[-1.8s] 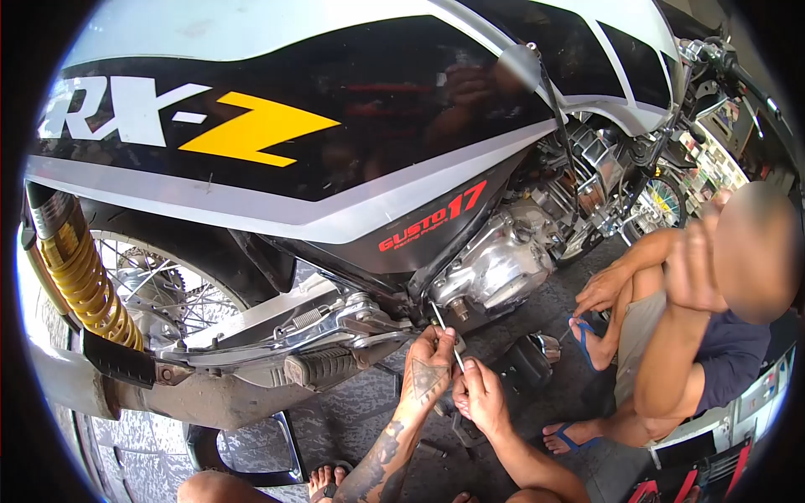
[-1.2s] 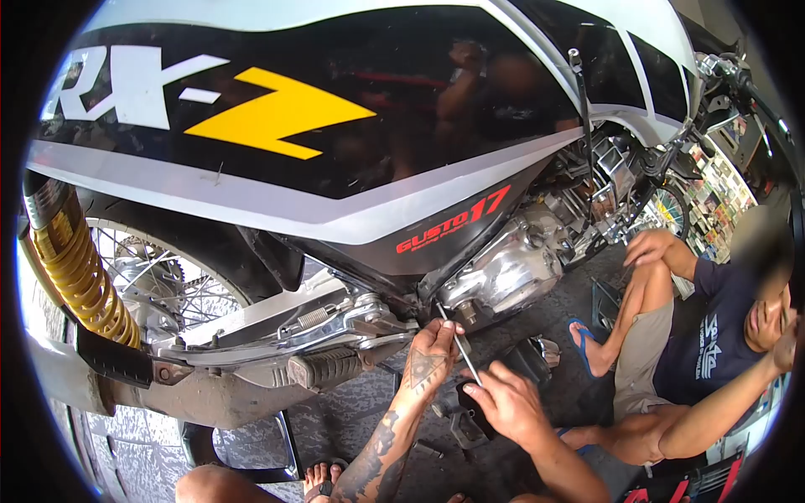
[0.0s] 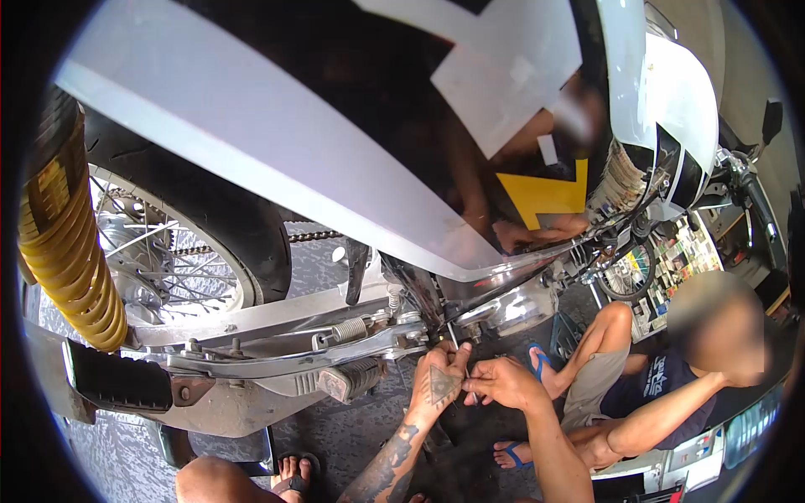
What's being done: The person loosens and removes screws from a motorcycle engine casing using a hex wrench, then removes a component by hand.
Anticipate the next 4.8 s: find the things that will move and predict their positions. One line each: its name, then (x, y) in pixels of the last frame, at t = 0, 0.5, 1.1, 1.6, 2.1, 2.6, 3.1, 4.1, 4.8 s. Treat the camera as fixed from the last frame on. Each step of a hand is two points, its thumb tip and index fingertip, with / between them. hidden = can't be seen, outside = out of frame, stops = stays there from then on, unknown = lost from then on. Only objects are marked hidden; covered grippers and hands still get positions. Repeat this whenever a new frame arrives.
silver L-shaped hex wrench: (462, 363) (464, 365) (463, 366) (464, 367) (464, 366) (466, 363) (465, 365) (464, 365) (484, 403)
engine casing screw: (448, 322) (449, 323) (449, 322) (448, 322) (448, 321) (449, 321) (448, 322) (448, 322) (476, 366)
left hand: (466, 342)/(461, 356) (461, 341)/(469, 357) (461, 341)/(474, 355) (464, 341)/(477, 353) (464, 343)/(476, 356) (466, 345)/(477, 350) (464, 345)/(475, 358) (443, 343)/(450, 327) (480, 373)/(480, 375)
right hand: (467, 381)/(469, 388) (470, 382)/(469, 389) (468, 380)/(466, 387) (466, 382)/(464, 387) (467, 380)/(463, 386) (470, 376)/(465, 385) (467, 380)/(463, 384) (469, 379)/(472, 378) (490, 422)/(493, 422)

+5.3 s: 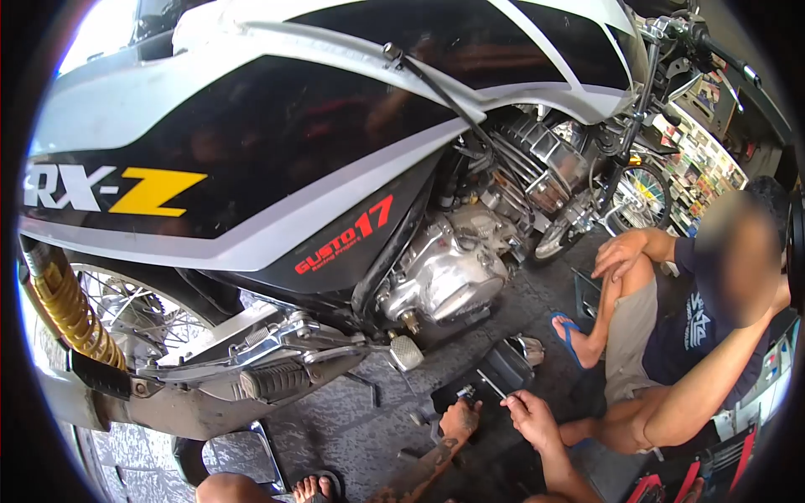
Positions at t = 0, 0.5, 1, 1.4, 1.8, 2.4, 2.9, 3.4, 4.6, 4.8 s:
silver L-shaped hex wrench: (498, 391) (440, 323) (434, 322) (435, 326) (429, 323) (434, 327) (433, 325) (428, 328) (439, 328) (437, 329)
left hand: (480, 403)/(467, 405) (431, 310)/(441, 313) (430, 310)/(440, 318) (428, 313)/(442, 321) (421, 304)/(435, 313) (413, 290)/(430, 307) (432, 310)/(446, 328) (414, 300)/(434, 316) stops
right hand: (511, 398)/(505, 405) (444, 329)/(445, 323) (441, 330)/(434, 330) (440, 336)/(435, 335) (435, 336)/(423, 327) (460, 369)/(454, 334) (448, 361)/(452, 339) (453, 364)/(454, 329) (468, 350)/(453, 379) (474, 353)/(453, 385)

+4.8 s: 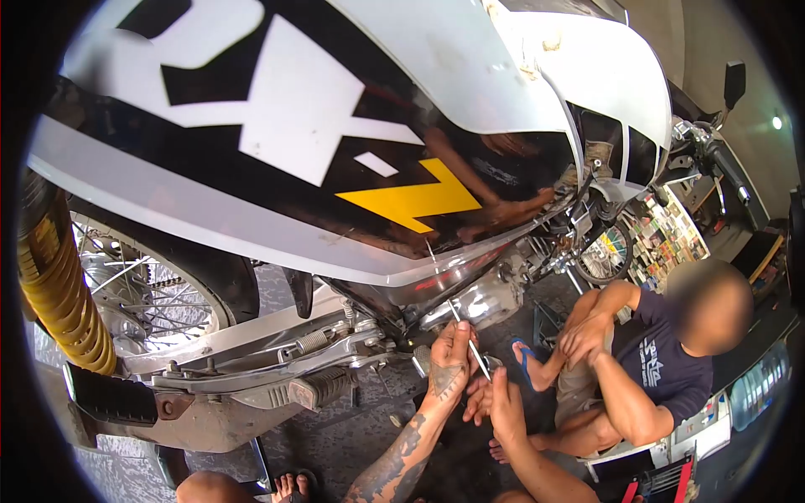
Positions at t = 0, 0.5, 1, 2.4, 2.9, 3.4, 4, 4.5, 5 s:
left hand: (462, 319)/(474, 338) (461, 323)/(471, 341) (462, 319)/(471, 329) (464, 321)/(478, 336) (464, 320)/(476, 333) (471, 329)/(482, 347) (464, 317)/(477, 333) (474, 330)/(489, 345) (478, 331)/(483, 344)
right hand: (501, 367)/(475, 393) (488, 379)/(467, 355) (488, 380)/(477, 366) (502, 374)/(487, 359) (495, 379)/(481, 369) (489, 390)/(485, 383) (494, 385)/(478, 377) (483, 396)/(484, 395) (501, 365)/(491, 362)

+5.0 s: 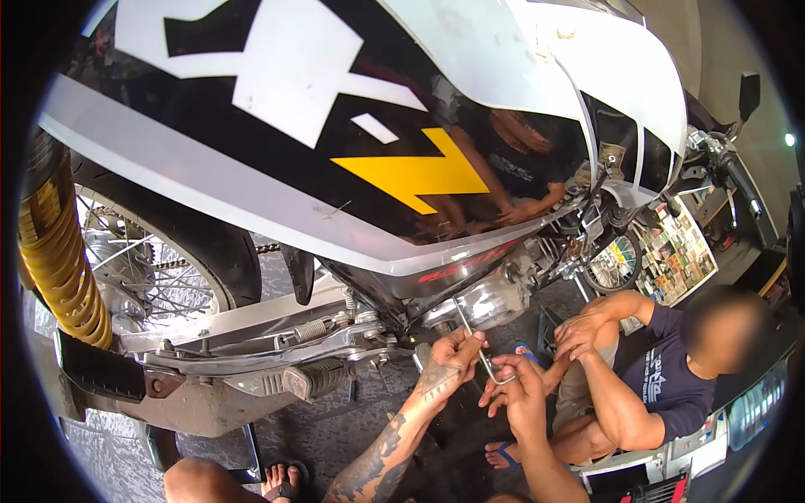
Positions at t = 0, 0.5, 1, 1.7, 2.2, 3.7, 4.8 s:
silver L-shaped hex wrench: (478, 345) (475, 343) (472, 345) (474, 346) (474, 346) (470, 351) (527, 387)
left hand: (481, 331)/(486, 345) (477, 326)/(481, 339) (471, 323)/(482, 337) (474, 330)/(471, 344) (474, 328)/(480, 339) (472, 324)/(460, 298) (475, 411)/(474, 405)
right hand: (503, 367)/(493, 363) (486, 376)/(499, 356) (477, 366)/(479, 373) (477, 358)/(477, 367) (474, 354)/(472, 363) (475, 362)/(478, 362) (537, 399)/(530, 406)

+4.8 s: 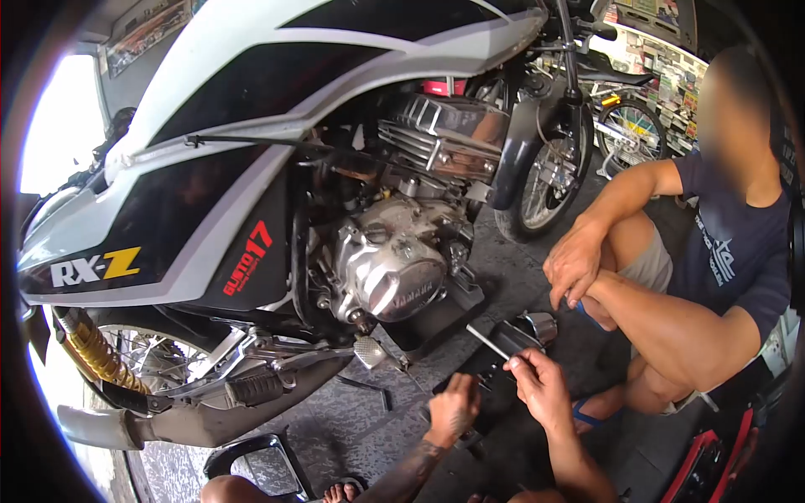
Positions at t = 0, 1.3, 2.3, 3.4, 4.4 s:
silver L-shaped hex wrench: (494, 348) (386, 272) (394, 274) (404, 264) (381, 276)
engine casing screw: hidden (342, 235) (361, 245) hidden (343, 238)
left hand: (477, 389)/(473, 383) (358, 237)/(375, 250) (367, 243)/(388, 261) (362, 260)/(376, 282) (358, 241)/(378, 259)
right hand: (515, 360)/(511, 371) (404, 310)/(404, 292) (423, 303)/(421, 291) (430, 274)/(428, 256) (410, 326)/(404, 318)

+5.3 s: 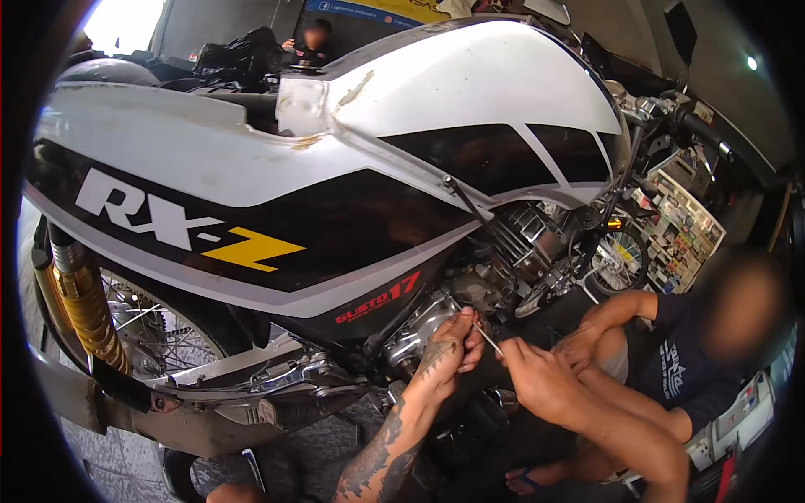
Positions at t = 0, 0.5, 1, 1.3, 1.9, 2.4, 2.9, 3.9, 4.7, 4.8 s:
right hand: (510, 367)/(510, 355) (530, 349)/(504, 342) (513, 352)/(504, 338) (529, 367)/(511, 349) (501, 362)/(509, 362) (507, 369)/(493, 368) (512, 370)/(509, 346) (517, 362)/(508, 355) (503, 383)/(502, 357) (499, 378)/(498, 350)

